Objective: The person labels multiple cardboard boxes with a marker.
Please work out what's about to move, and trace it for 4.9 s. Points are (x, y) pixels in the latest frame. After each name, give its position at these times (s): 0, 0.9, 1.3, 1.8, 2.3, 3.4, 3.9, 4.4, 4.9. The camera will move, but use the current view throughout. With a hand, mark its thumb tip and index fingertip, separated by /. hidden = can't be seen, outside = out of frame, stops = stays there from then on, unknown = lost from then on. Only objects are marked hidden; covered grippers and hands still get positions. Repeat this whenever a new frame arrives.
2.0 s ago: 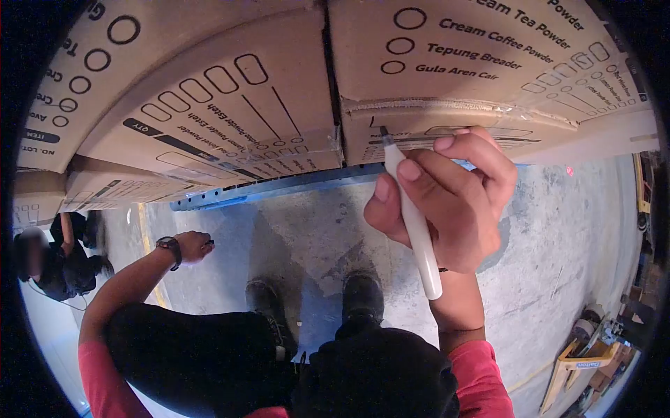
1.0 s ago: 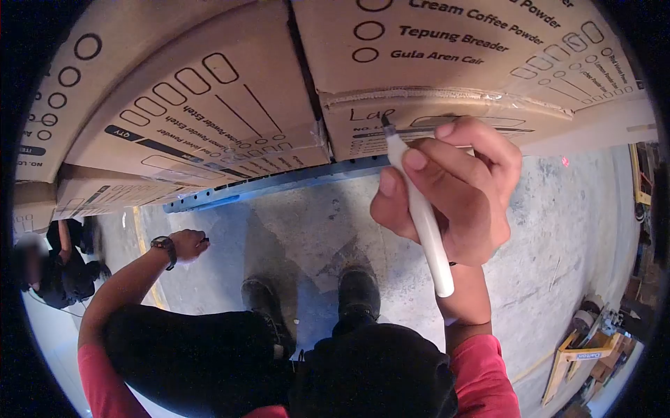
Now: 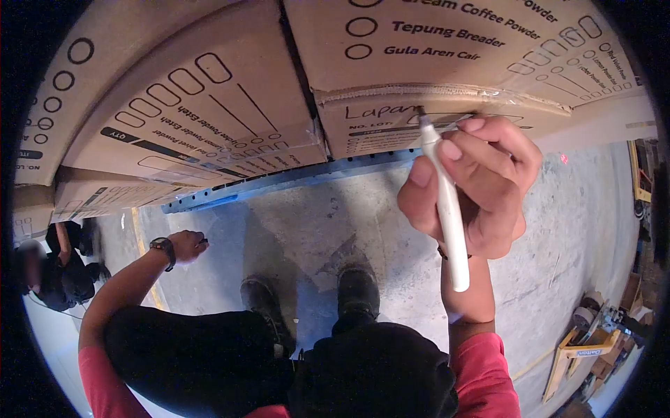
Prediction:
white marker pen: (448, 203) (465, 202) (486, 205) (488, 198) (493, 195) (518, 197) (527, 192) (537, 197) (549, 192)
right hand: (424, 153)/(450, 148) (436, 148)/(465, 143) (461, 148)/(487, 151) (462, 147)/(489, 143) (475, 144)/(503, 145) (504, 144)/(522, 150) (515, 142)/(534, 150) (526, 143)/(540, 151) (550, 147)/(553, 149)

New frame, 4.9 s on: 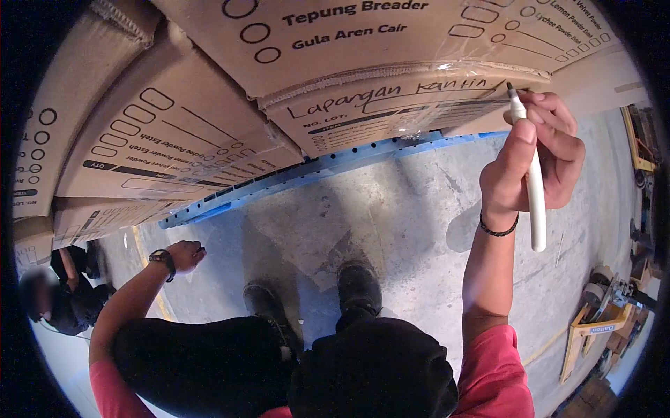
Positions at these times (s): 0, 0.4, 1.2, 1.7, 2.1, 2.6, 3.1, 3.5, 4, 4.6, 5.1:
white marker pen: (532, 167) (531, 170) (442, 184) (454, 182) (462, 181) (470, 179) (486, 174) (474, 215) (418, 275) (493, 280) outside
left hand: (204, 253)/(196, 255) (205, 253)/(197, 254) (205, 253)/(197, 254) (205, 253)/(196, 254) (205, 253)/(196, 255) (205, 253)/(196, 254) (205, 252)/(197, 254) (205, 254)/(198, 255) (195, 262)/(183, 246) (171, 225)/(161, 213) (123, 178)/(124, 167)
right hand: (526, 117)/(532, 120) (524, 116)/(529, 125) (403, 138)/(432, 132) (426, 131)/(451, 128) (434, 130)/(461, 131) (448, 126)/(473, 129) (461, 124)/(480, 130) (447, 170)/(464, 169) (391, 257)/(398, 253) (445, 222)/(461, 207) (224, 405)/(224, 389)

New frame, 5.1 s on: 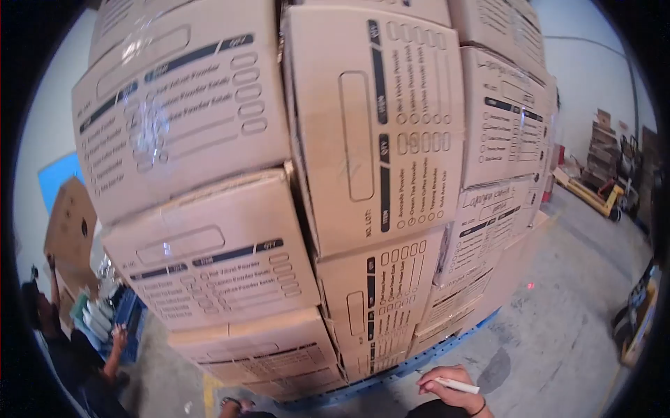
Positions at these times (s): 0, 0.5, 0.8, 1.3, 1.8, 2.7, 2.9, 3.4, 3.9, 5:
white marker pen: (454, 385) (531, 271) (536, 181) (520, 201) (560, 30) hidden outside outside outside outside
black marker cap: hidden hidden hidden (147, 6) (151, 30) outside outside hidden hidden hidden
left hand: (240, 363)/(234, 356) (148, 356)/(149, 354) (64, 161)/(47, 147) (181, 5)/(156, 13) (175, 32)/(160, 29) unknown
right hand: (426, 383)/(423, 382) (506, 268)/(513, 266) (508, 195)/(522, 171) (500, 194)/(507, 181) (538, 29)/(530, 28) unknown

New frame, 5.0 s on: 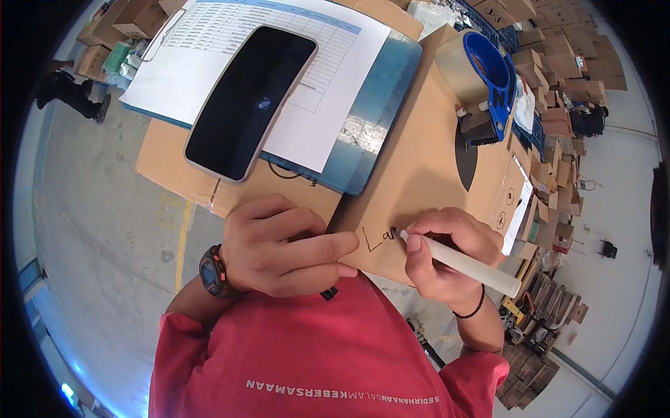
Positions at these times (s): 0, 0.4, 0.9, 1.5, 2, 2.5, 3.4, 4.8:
white marker pen: (459, 262) (465, 254) (470, 253) (476, 252) (483, 238) (491, 241) (451, 290) (476, 275)
right hand: (409, 233)/(417, 230) (415, 230)/(424, 228) (420, 226)/(430, 226) (427, 226)/(434, 227) (435, 214)/(441, 215) (445, 218)/(449, 221) (405, 264)/(414, 264) (434, 247)/(440, 249)

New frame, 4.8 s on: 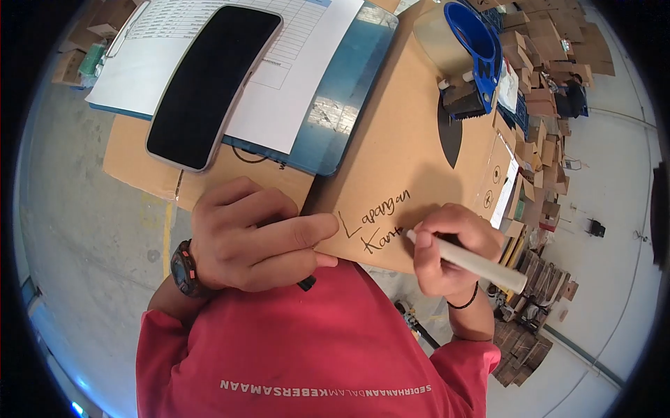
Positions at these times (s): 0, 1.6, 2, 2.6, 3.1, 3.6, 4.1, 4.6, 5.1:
white marker pen: (466, 259) (480, 239) (488, 239) (457, 288) (466, 276) (472, 271) (476, 267) (477, 263) (496, 293)
black marker cap: (306, 282) hidden (300, 282) (303, 283) (302, 283) (301, 283) (302, 282) (300, 280) (291, 275)
right hand: (418, 230)/(425, 232) (444, 208)/(446, 212) (450, 213)/(450, 219) (412, 255)/(419, 259) (425, 244)/(430, 247) (438, 236)/(440, 242) (441, 235)/(442, 237) (444, 229)/(443, 235) (492, 271)/(489, 265)

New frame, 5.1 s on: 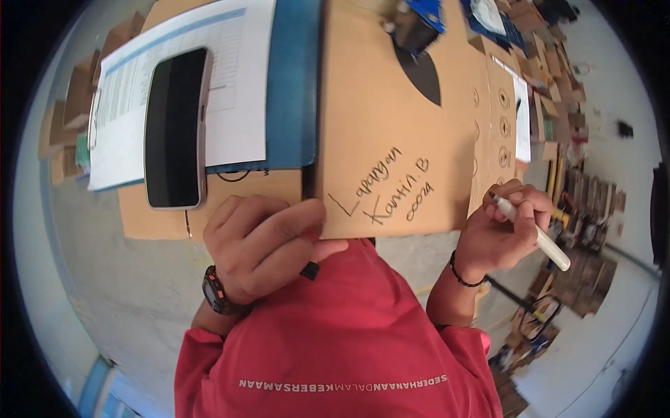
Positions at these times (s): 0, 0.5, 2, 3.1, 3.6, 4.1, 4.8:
white marker pen: (533, 231) (456, 331) hidden (290, 227) stops
black marker cap: (309, 271) (285, 251) hidden (333, 258) (331, 256) (332, 265) (332, 263)
left hand: (339, 246)/(293, 257) (287, 246)/(296, 242) unknown
right hand: (522, 206)/(518, 200) (455, 320)/(454, 311) unknown

